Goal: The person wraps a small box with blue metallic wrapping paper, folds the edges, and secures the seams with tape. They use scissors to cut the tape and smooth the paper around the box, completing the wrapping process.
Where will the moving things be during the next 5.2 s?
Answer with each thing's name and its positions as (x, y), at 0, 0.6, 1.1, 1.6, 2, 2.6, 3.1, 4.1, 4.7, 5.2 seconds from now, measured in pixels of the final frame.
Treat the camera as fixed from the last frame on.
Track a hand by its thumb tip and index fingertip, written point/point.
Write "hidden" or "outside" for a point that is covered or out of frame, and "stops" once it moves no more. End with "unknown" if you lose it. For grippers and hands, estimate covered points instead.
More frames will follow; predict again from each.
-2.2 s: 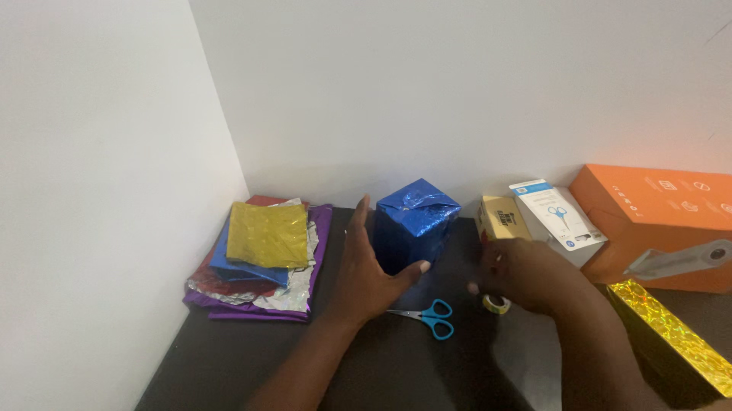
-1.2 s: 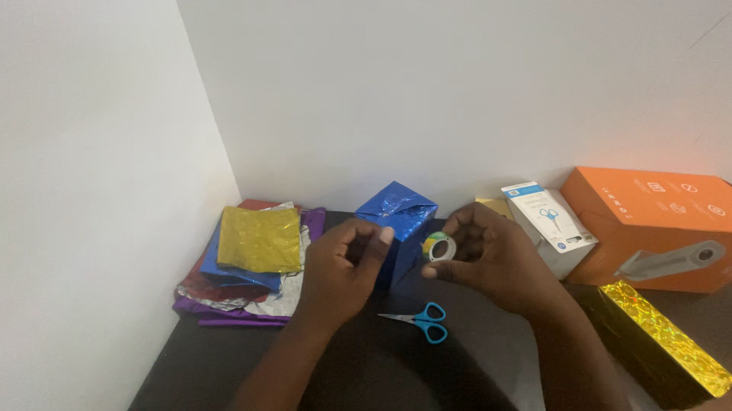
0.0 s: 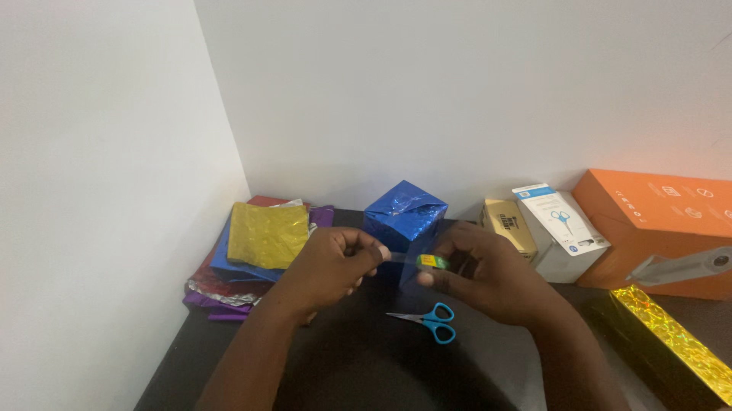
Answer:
small roll of clear tape: (431, 263) (365, 266) (356, 279) (362, 290) (365, 290) (369, 298) (373, 308) (354, 333) stops
blue-handled scissors: (431, 321) (433, 319) (417, 303) (417, 263) (413, 264) (404, 269) (395, 278) (452, 314) stops
left hand: (386, 251)/(382, 263) (365, 249)/(363, 257) (354, 246)/(345, 257) (362, 250)/(354, 263) (364, 252)/(355, 265) (366, 247)/(358, 271) (373, 253)/(361, 279) (364, 233)/(376, 246) (374, 239)/(384, 247) (406, 195)/(396, 197)
right hand: (417, 280)/(436, 264) (448, 349)/(449, 315) (431, 315)/(431, 303) (423, 265)/(425, 248) (409, 274)/(427, 258) (405, 276)/(425, 273) (400, 280)/(415, 283) (417, 268)/(435, 261) (397, 267)/(452, 194) (393, 265)/(431, 207)

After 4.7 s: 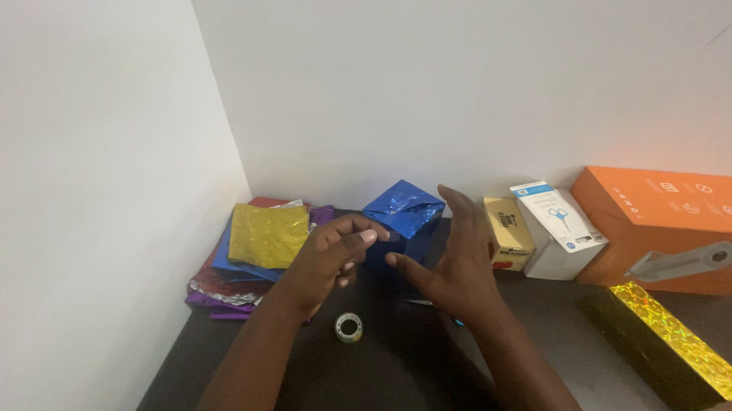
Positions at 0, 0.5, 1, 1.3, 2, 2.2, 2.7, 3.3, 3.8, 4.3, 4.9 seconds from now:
box wrapped in blue metallic paper: (404, 226) (402, 233) (406, 233) (407, 233) (406, 234) (408, 230) (412, 225) (418, 224) (415, 216) stops
small roll of clear tape: (349, 328) (349, 328) (349, 328) (349, 328) (349, 328) (349, 328) (349, 328) (349, 328) (347, 331) (342, 295) (366, 239)
piece of clear tape: (392, 236) hidden hidden hidden hidden hidden (359, 199) hidden hidden hidden hidden
left hand: (370, 235)/(380, 243) (401, 192)/(392, 194) (419, 186)/(406, 202) (421, 184)/(404, 198) (415, 195)/(407, 190) (404, 180)/(399, 169) (374, 203)/(364, 192) (367, 247)/(359, 238) (373, 341)/(366, 272) (347, 313)/(358, 265) (373, 261)/(370, 219)
right hand: (394, 263)/(446, 191) (389, 261)/(426, 204) (389, 260)/(443, 198) (391, 258)/(436, 199) (391, 261)/(424, 199) (392, 256)/(425, 202) (400, 253)/(434, 198) (412, 249)/(453, 186) (432, 228)/(480, 183) (414, 242)/(423, 240) (376, 259)/(380, 243)

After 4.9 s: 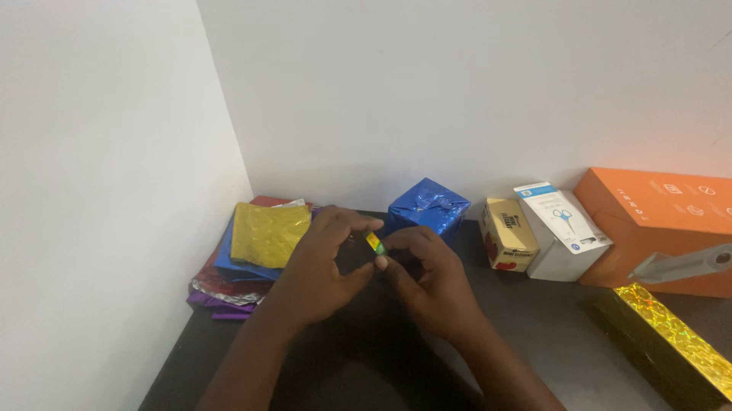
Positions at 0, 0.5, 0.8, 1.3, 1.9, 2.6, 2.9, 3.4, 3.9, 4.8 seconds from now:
small roll of clear tape: (375, 243) (387, 244) (390, 248) (385, 251) (383, 252) (382, 254) (378, 255) (387, 251) (389, 249) (380, 241)
left hand: (380, 265)/(378, 223) (376, 255)/(377, 251) (384, 261)/(388, 256) (372, 256)/(375, 263) (376, 256)/(373, 262) (369, 258)/(377, 258) (372, 254)/(374, 263) (372, 262)/(383, 257) (376, 259)/(385, 257) (367, 244)/(371, 252)
right hand: (383, 263)/(387, 247) (399, 250)/(390, 231) (395, 252)/(393, 239) (389, 258)/(394, 242) (386, 258)/(389, 241) (388, 257)/(391, 259) (387, 260)/(387, 241) (392, 255)/(384, 265) (391, 253)/(386, 267) (375, 259)/(381, 244)

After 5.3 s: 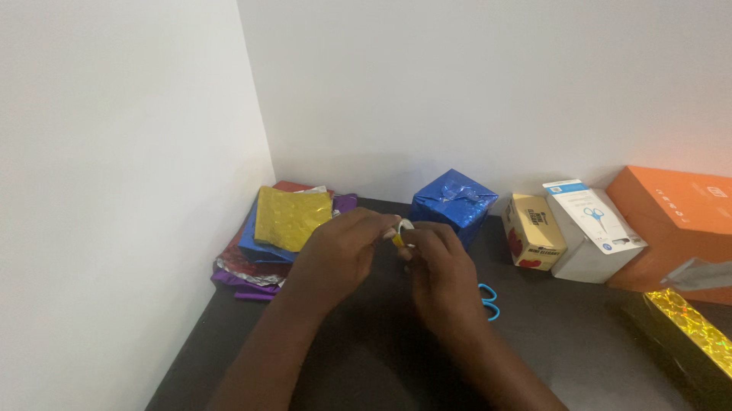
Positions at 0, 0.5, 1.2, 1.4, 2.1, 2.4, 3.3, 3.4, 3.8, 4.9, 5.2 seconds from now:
left hand: (379, 234)/(395, 216) (388, 229)/(394, 216) (390, 232)/(389, 220) (387, 227)/(390, 222) (387, 228)/(394, 219) (389, 228)/(392, 216) (391, 241)/(385, 232) (390, 233)/(383, 234) (396, 233)/(393, 220) (383, 225)/(380, 223) (370, 209)/(370, 212)

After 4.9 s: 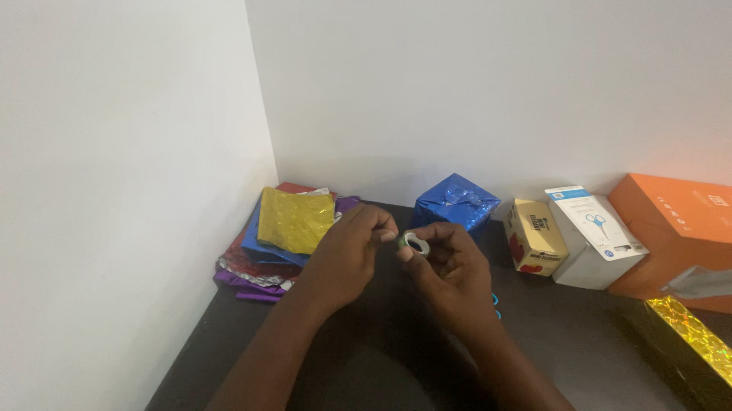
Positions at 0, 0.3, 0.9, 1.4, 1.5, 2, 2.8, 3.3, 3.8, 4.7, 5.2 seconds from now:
box wrapped in blue metallic paper: (455, 208) (455, 208) (455, 208) (455, 208) (455, 208) (455, 208) (447, 225) (444, 233) (445, 224) (424, 239) (425, 235)
small roll of clear tape: (414, 243) (416, 243) (413, 244) (416, 245) (418, 242) (459, 217) (493, 207) (484, 212) (496, 210) (469, 208) (455, 216)
left hand: (389, 231)/(386, 228) (376, 214)/(376, 217) (391, 237)/(389, 243) (392, 224)/(388, 228) (391, 224)/(388, 228) (420, 252)/(394, 203) (451, 281)/(439, 250) (434, 267)/(390, 202) (430, 266)/(430, 253) (436, 266)/(410, 224) (434, 247)/(418, 217)
right hand: (407, 253)/(417, 234) (408, 252)/(416, 232) (403, 258)/(415, 240) (403, 262)/(417, 224) (406, 260)/(416, 224) (461, 225)/(466, 200) (496, 207)/(503, 192) (486, 213)/(491, 198) (497, 210)/(502, 198) (470, 213)/(485, 197) (454, 221)/(465, 205)

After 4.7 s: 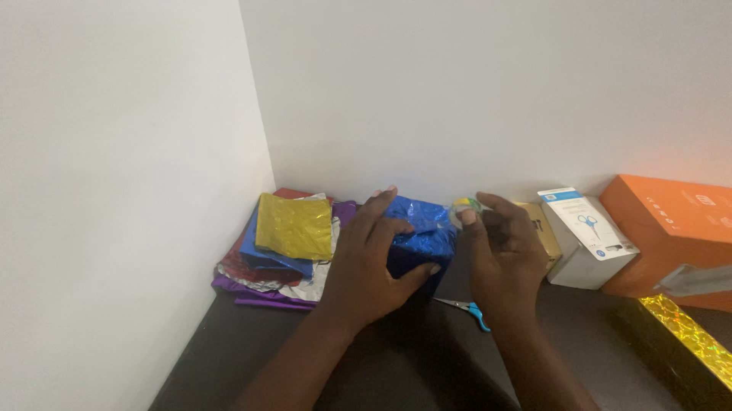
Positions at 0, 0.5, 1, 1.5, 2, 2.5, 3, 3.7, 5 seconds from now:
box wrapped in blue metallic paper: (420, 243) (421, 239) (414, 245) (414, 245) (414, 245) (414, 245) (414, 245) (417, 246) (421, 228)
small roll of clear tape: (464, 211) (450, 220) (447, 223) (446, 227) (447, 232) (444, 238) (445, 245) (446, 245) (420, 235)
blue-handled scissors: (471, 309) (471, 309) (471, 309) (471, 309) (471, 309) hidden hidden hidden (486, 321)
left hand: (432, 270)/(406, 228) (430, 250)/(413, 221) (407, 221)/(400, 219) (424, 216)/(413, 216) (424, 205)/(417, 204) (425, 203)/(417, 200) (420, 215)/(413, 211) (421, 221)/(417, 200) (409, 226)/(400, 197)
right hand: (465, 216)/(479, 201) (450, 225)/(460, 208) (445, 226)/(458, 210) (442, 229)/(457, 215) (444, 235)/(451, 215) (437, 240)/(444, 214) (441, 246)/(445, 217) (443, 249)/(451, 219) (460, 308)/(484, 284)

